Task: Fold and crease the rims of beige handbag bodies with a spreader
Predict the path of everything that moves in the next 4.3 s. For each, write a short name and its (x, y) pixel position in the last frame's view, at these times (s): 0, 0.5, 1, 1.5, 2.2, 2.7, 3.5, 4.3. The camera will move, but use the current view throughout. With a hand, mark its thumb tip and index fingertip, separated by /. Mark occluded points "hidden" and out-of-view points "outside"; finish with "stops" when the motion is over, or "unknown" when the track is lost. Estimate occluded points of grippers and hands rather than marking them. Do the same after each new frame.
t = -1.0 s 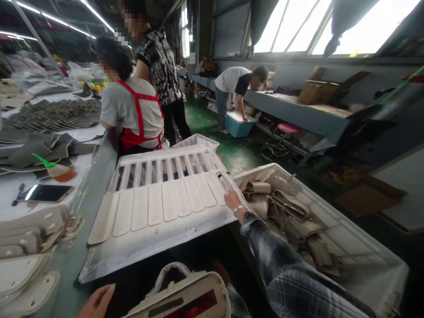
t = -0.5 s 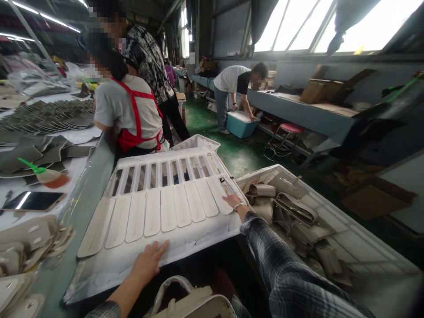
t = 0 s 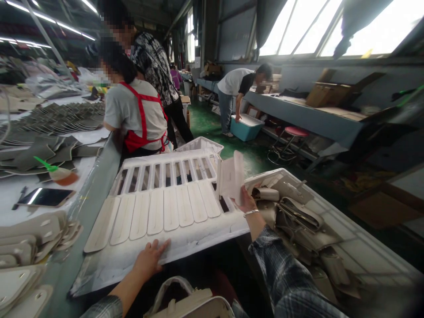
beige handbag body: (195, 307) (195, 307) (195, 307) (195, 307) (195, 307) outside (184, 311) (194, 309)
cream bag lining with oblong base: (231, 178) (157, 262) outside outside outside outside outside outside
left hand: (159, 265)/(168, 239) (98, 315)/(124, 268) unknown
right hand: (242, 184)/(231, 191) (201, 249)/(201, 243) outside/(181, 277) outside/(194, 304) outside/(189, 310) outside outside outside/(202, 306)

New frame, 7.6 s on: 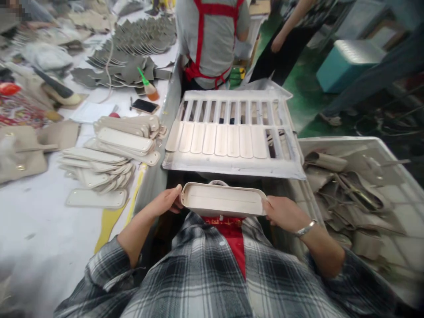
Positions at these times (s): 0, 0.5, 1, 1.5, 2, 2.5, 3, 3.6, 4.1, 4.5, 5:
left hand: (181, 187)/(181, 201) (183, 193)/(181, 205) (184, 192)/(181, 202) (185, 188)/(185, 202) (187, 193)/(181, 200) (188, 195)/(180, 202) (186, 191)/(181, 202) (191, 194)/(182, 199) (212, 205)/(214, 202) (232, 218)/(239, 208) (238, 223)/(239, 208)

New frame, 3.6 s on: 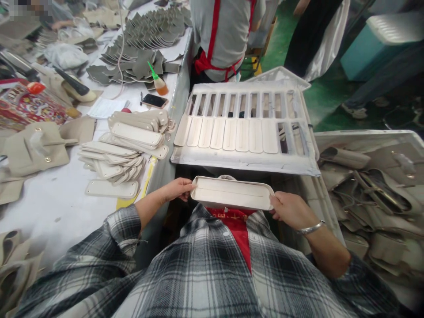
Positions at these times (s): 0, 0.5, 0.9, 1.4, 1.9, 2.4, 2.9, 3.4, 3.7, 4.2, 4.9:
left hand: (200, 186)/(192, 191) (222, 198)/(224, 195) (241, 211)/(249, 202) (247, 216)/(249, 202) (245, 217)/(250, 201) (245, 218)/(249, 202) (233, 210)/(234, 185) (195, 190)/(190, 193) (200, 187)/(194, 191) (198, 176)/(198, 179) (248, 189)/(254, 180)
right hand: (272, 197)/(274, 208) (274, 198)/(275, 207) (272, 196)/(272, 206) (273, 198)/(275, 203) (273, 198)/(274, 206) (269, 196)/(274, 202) (264, 196)/(271, 202) (262, 196)/(272, 205) (261, 195)/(272, 204) (262, 192)/(273, 202) (263, 192)/(259, 185)

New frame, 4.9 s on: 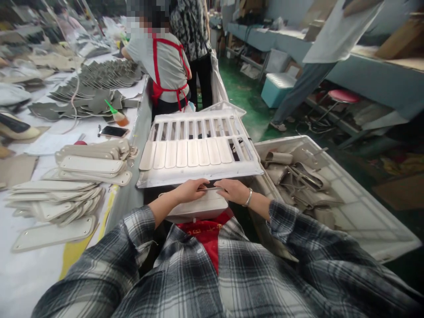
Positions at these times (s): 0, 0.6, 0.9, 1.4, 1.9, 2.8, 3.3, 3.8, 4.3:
left hand: (205, 193)/(209, 184) (203, 194)/(209, 194) (202, 195)/(210, 195) (200, 196)/(208, 193) (190, 196)/(196, 198) (166, 199)/(174, 199) (161, 200)/(168, 199) (172, 203)/(180, 198) (200, 215)/(204, 209)
right hand: (217, 192)/(214, 188) (216, 191)/(218, 194) (217, 192)/(219, 195) (211, 193)/(214, 191) (201, 194)/(205, 191) (176, 198)/(181, 193) (175, 198)/(180, 193) (204, 186)/(206, 186) (220, 214)/(216, 211)

